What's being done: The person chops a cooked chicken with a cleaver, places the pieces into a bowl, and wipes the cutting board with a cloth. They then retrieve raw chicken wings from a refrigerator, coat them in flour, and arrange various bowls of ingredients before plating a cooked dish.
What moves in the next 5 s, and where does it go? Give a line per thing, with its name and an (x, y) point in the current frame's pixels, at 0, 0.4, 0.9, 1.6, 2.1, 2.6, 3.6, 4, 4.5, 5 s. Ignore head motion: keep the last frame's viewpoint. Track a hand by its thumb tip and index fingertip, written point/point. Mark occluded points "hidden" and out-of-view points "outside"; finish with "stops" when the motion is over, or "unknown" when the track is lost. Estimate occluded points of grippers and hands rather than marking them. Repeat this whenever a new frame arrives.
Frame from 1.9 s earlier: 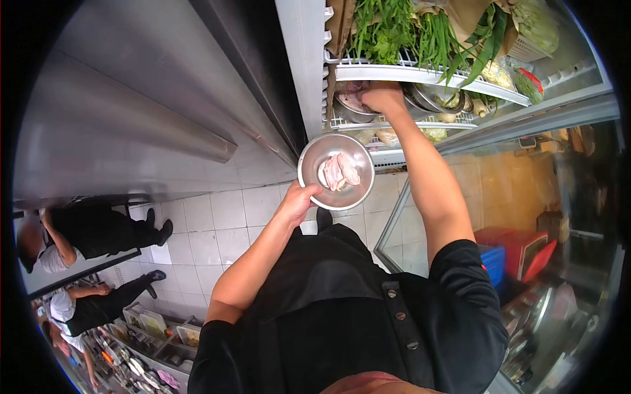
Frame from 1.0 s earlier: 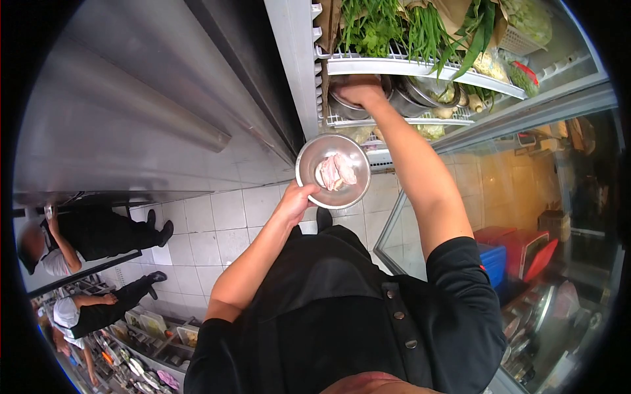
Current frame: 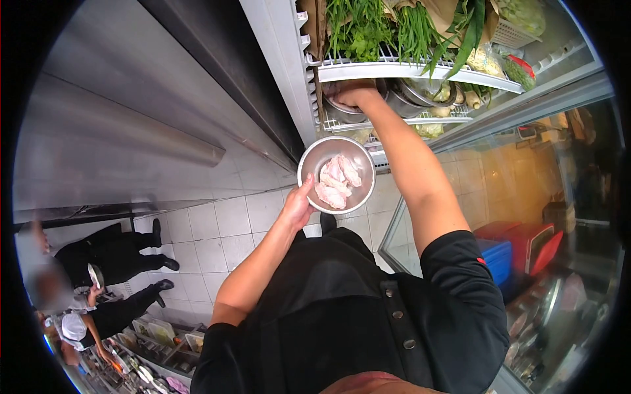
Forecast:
steel mixing bowl: (336, 174) (331, 173) (334, 174) (327, 176) (338, 185) (361, 290) outside (171, 370) (144, 357) (129, 354)
raw chicken wing: hidden (365, 97) (331, 162) stops
raw chicken wing: hidden hidden hidden (361, 109) (347, 185) (370, 295) stops
glass refrigerator door: (500, 225) (500, 225) (500, 225) (500, 225) (500, 225) (500, 225) (476, 213) hidden hidden hidden
left hand: (308, 170)/(321, 176) (303, 171)/(313, 174) (301, 169)/(316, 173) (297, 170)/(311, 173) (309, 173)/(324, 177) (356, 264)/(368, 250) (392, 336)/(399, 330) (280, 326)/(288, 321) (195, 381)/(201, 385) (171, 380)/(174, 387)
right hand: (335, 96)/(337, 79) (366, 89)/(365, 79) (362, 88)/(361, 81) (368, 107)/(369, 93) (354, 178)/(352, 173) (375, 308)/(377, 305) outside (162, 363)/(163, 363) (139, 351)/(138, 350) (126, 350)/(125, 350)

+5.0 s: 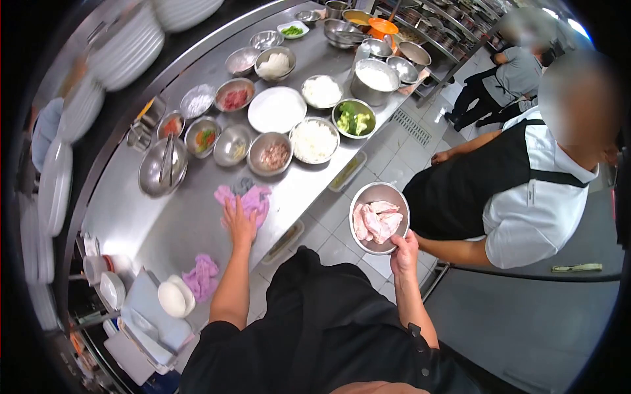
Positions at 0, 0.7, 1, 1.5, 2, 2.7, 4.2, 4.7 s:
steel mixing bowl: (380, 218) (407, 77) (408, 37) (389, 23) (378, 19) (385, 21) stops
clear squeeze bottle: hidden (359, 47) (359, 47) (359, 47) (359, 47) (359, 47) (362, 33) (360, 9)
left hand: (255, 209)/(239, 193) (255, 181)/(237, 176) (285, 113)/(271, 105) outside outside outside (368, 28)/(362, 23) (379, 9)/(376, 9)
right hand: (392, 234)/(395, 226) (418, 92)/(420, 91) (418, 49)/(420, 50) (397, 29)/(398, 29) (392, 31)/(392, 31) (393, 25)/(394, 26) (397, 19)/(396, 20) (394, 19)/(396, 19)

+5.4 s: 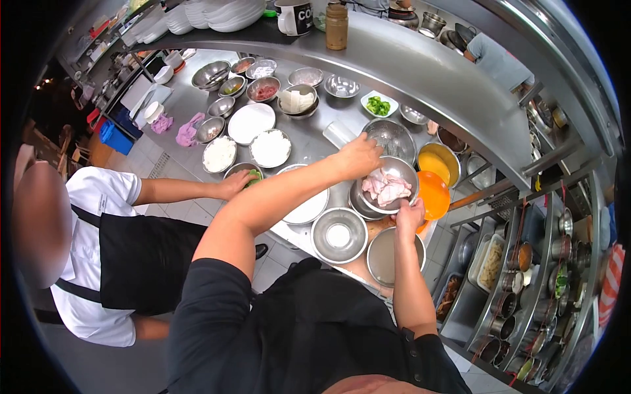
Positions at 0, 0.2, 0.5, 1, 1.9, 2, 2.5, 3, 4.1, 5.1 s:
steel mixing bowl: (387, 184) (391, 189) (384, 194) (348, 200) (249, 208) (241, 217) (227, 217) (246, 184) (231, 133) (172, 147)
pile of raw chicken wings: (385, 188) (385, 188) (385, 188) (385, 188) (385, 188) (385, 188) (385, 188) (385, 188) (254, 144) (172, 149)
clear squeeze bottle: (341, 137) (352, 148) (336, 164) stops
left hand: (369, 162)/(373, 161) (352, 155)/(359, 135) (332, 150)/(322, 119) (237, 14)/outside (230, 216)/(231, 210) (223, 226)/(223, 220) (210, 227)/(210, 224) (226, 190)/(227, 185) (221, 130)/(224, 128) (159, 150)/(163, 145)
right hand: (404, 197)/(406, 197) (406, 202)/(409, 203) (400, 210)/(404, 211) (367, 215)/(370, 211) (292, 181)/(296, 174) (286, 188)/(292, 176) (287, 204)/(289, 194) (292, 172)/(299, 163) (221, 136)/(231, 119) (164, 147)/(166, 134)

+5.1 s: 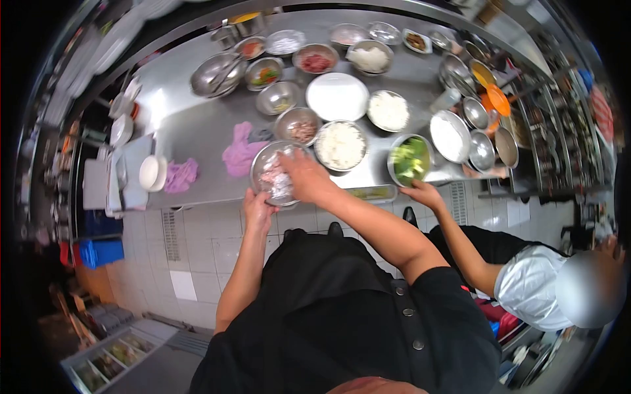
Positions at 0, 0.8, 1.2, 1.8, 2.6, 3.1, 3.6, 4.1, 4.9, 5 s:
steel mixing bowl: (282, 173) (266, 182) (267, 182) (264, 181) (264, 181) (262, 180) (262, 178) (294, 148) (400, 170) (402, 172)
pile of raw chicken wings: (277, 177) (262, 183) (258, 183) (261, 181) (262, 179) (272, 179) (262, 177) (397, 174) stops
steel bowl of chopped meat: (298, 127) (298, 127) (298, 127) (298, 127) (298, 127) (298, 127) (298, 127) (298, 127) (196, 140) (187, 128)
left hand: (267, 190)/(263, 180) (255, 193)/(253, 187) (255, 193)/(254, 185) (253, 191)/(251, 185) (253, 190)/(251, 183) (252, 190)/(250, 183) (250, 189)/(249, 183) (257, 139)/(261, 138) (192, 147)/(191, 146) (191, 136)/(190, 135)
right hand: (295, 175)/(283, 155) (277, 182)/(272, 165) (258, 179)/(260, 166) (257, 174)/(264, 163) (259, 181)/(262, 166) (268, 180)/(269, 164) (254, 180)/(255, 163) (318, 156)/(319, 148) (412, 185)/(414, 173) (412, 189)/(415, 176)

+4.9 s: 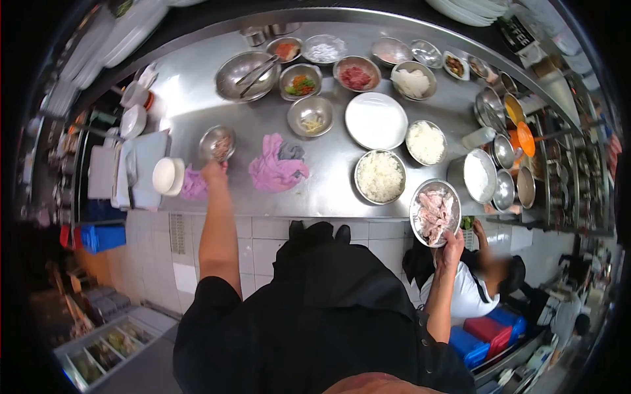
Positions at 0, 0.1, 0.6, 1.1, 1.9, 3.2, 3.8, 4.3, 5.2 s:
steel mixing bowl: (435, 212) (437, 215) (437, 221) (429, 215) (443, 249) (366, 191) (364, 187) (362, 182) (357, 180)
pile of raw chicken wings: (433, 214) (433, 214) (433, 214) (433, 214) (433, 214) (433, 214) (360, 180) stops
steel bowl of chopped meat: (218, 145) (207, 131) (178, 56) stops
steel bowl of white rice: (380, 176) (380, 176) (381, 176) (251, 154) (163, 77) stops
steel bowl of white rice: (426, 142) (426, 142) (426, 142) (426, 142) (423, 139) (188, 72) stops
left hand: (215, 155)/(213, 152) (213, 142)/(212, 140) (362, 179)/(358, 175) (231, 169)/(227, 166) (414, 150)/(409, 150) (277, 145)/(282, 144) (348, 188)/(348, 182) (345, 183)/(342, 180) (342, 183)/(339, 178)
right hand: (444, 229)/(448, 217) (444, 234)/(448, 219) (441, 241)/(445, 226) (434, 236)/(439, 219) (446, 269)/(453, 256) (382, 206)/(384, 193) (356, 189)/(374, 174) (370, 182)/(377, 166) (362, 172)/(372, 163)

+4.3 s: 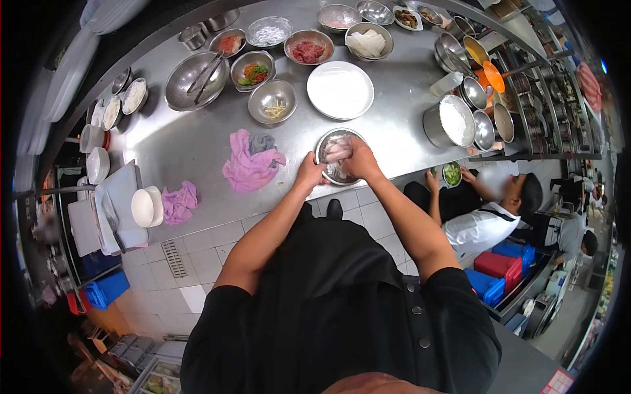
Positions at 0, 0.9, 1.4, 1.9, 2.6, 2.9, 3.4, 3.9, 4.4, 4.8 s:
steel mixing bowl: (341, 156) (336, 155) (333, 155) (331, 157) (325, 163) (334, 155) (382, 122) (406, 89) (409, 62) (404, 79)
pile of raw chicken wings: (337, 153) (337, 151) (331, 155) (325, 151) (319, 161) (331, 155) (382, 123) stops
left hand: (325, 161)/(320, 158) (321, 162)/(317, 158) (318, 162)/(314, 157) (314, 168)/(313, 160) (308, 167)/(306, 161) (316, 160)/(315, 153) (366, 132)/(364, 125) (397, 96)/(392, 94) (404, 69)/(398, 66) (394, 85)/(387, 82)
right hand: (350, 154)/(353, 136) (339, 146)/(348, 134) (332, 165)/(339, 136) (326, 155)/(329, 137) (322, 163)/(323, 157) (347, 159)/(347, 151) (490, 118)/(496, 114) (490, 122)/(490, 125) (462, 179)/(460, 174) (490, 121)/(491, 124)

